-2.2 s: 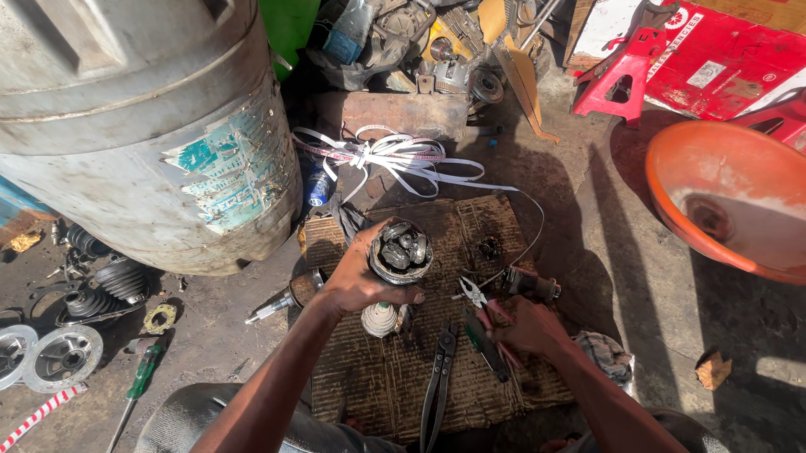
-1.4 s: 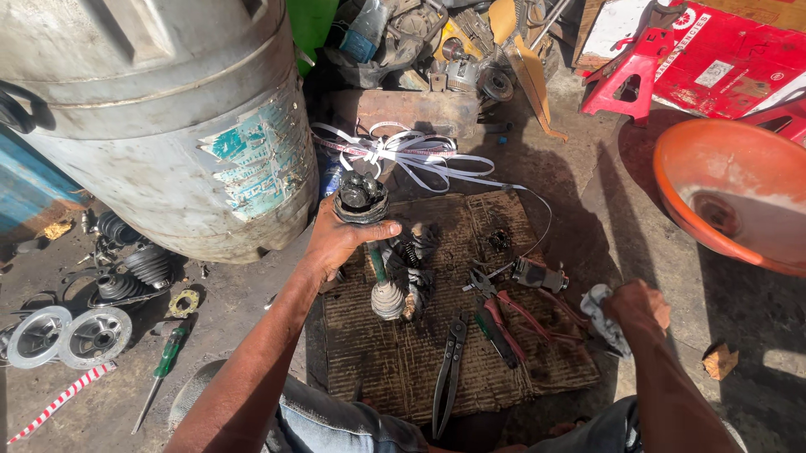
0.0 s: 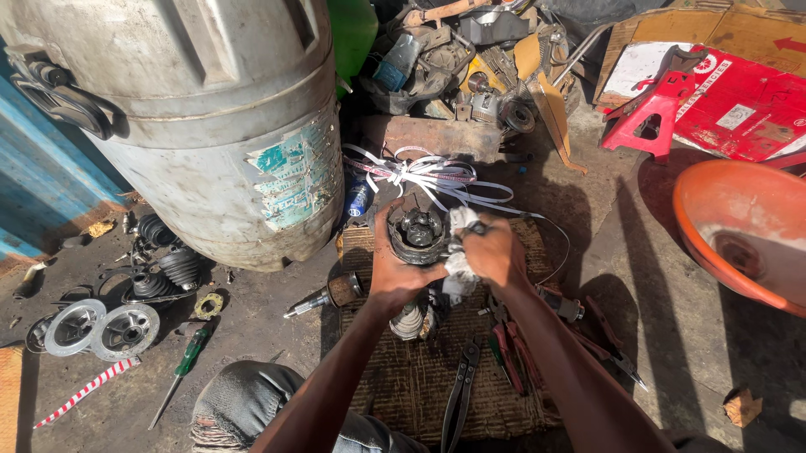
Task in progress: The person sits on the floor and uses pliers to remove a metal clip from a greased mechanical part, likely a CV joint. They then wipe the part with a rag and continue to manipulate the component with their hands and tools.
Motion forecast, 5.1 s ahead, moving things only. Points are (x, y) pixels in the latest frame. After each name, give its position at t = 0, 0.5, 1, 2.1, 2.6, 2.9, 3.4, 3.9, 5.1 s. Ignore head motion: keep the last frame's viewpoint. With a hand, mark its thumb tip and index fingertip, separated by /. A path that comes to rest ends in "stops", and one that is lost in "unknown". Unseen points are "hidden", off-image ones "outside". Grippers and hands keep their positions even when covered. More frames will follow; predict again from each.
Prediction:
greasy CV joint on green axle shaft: (417, 237) (428, 234) (427, 231) (411, 232) (408, 229) (411, 231) (436, 236) (444, 231) (449, 214)
dirty grey-white rag: (461, 252) (458, 272) (502, 270) (593, 362) stops
left hand: (459, 269)/(399, 201) (453, 274)/(418, 207) (452, 274)/(416, 216) (430, 262)/(421, 224) (420, 267)/(416, 236) (423, 274)/(421, 230) (437, 279)/(443, 238) (440, 270)/(439, 259) (465, 235)/(447, 215)
right hand: (492, 221)/(492, 226) (468, 248)/(451, 245) (497, 260)/(513, 261) (565, 325)/(569, 295) (495, 229)/(422, 219) (457, 199)/(424, 224) (503, 228)/(445, 247) (501, 280)/(453, 244) (471, 291)/(467, 233)

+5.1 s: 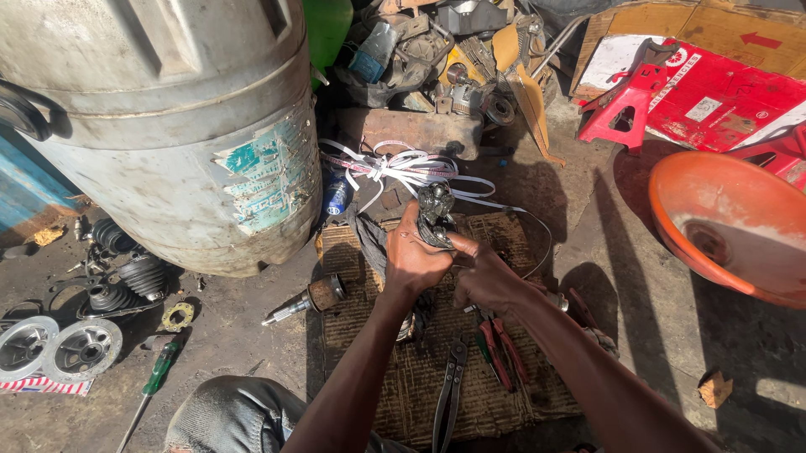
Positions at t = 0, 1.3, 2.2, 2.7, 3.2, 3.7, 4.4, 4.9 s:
greasy CV joint on green axle shaft: (435, 216) (327, 219) (356, 232) (381, 249) (395, 248) (398, 240) (412, 237) (409, 226)
left hand: (451, 238)/(432, 217) (361, 236)/(350, 224) (389, 249)/(367, 226) (409, 282)/(388, 232) (404, 292)/(402, 235) (405, 285)/(397, 231) (424, 279)/(425, 242) (437, 256)/(415, 205)
right hand: (459, 295)/(452, 235) (421, 304)/(441, 305) (425, 311)/(428, 299) (451, 297)/(463, 259) (474, 261)/(447, 223) (466, 219)/(413, 239) (484, 267)/(429, 254) (461, 294)/(419, 243)

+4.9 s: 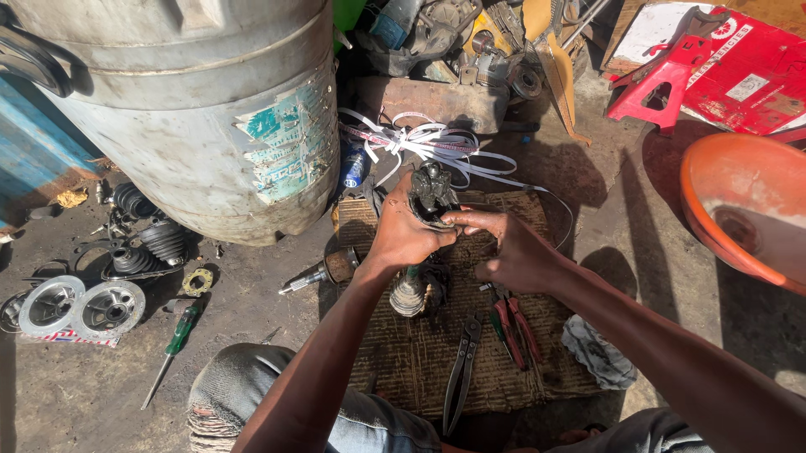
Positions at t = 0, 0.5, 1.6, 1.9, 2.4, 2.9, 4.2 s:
greasy CV joint on green axle shaft: (432, 199) (418, 198) (423, 218) (429, 214) (447, 214) (446, 213) (470, 214)
left hand: (460, 231)/(440, 177) (452, 214)/(423, 181) (454, 246)/(415, 188) (445, 249)/(458, 198) (453, 255)/(455, 218) (451, 258)/(453, 228) (480, 248)/(481, 211)
right hand: (482, 272)/(442, 217) (493, 258)/(485, 195) (477, 267)/(483, 236) (504, 243)/(504, 221) (517, 231)/(465, 209) (503, 202)/(452, 222) (514, 236)/(497, 213)

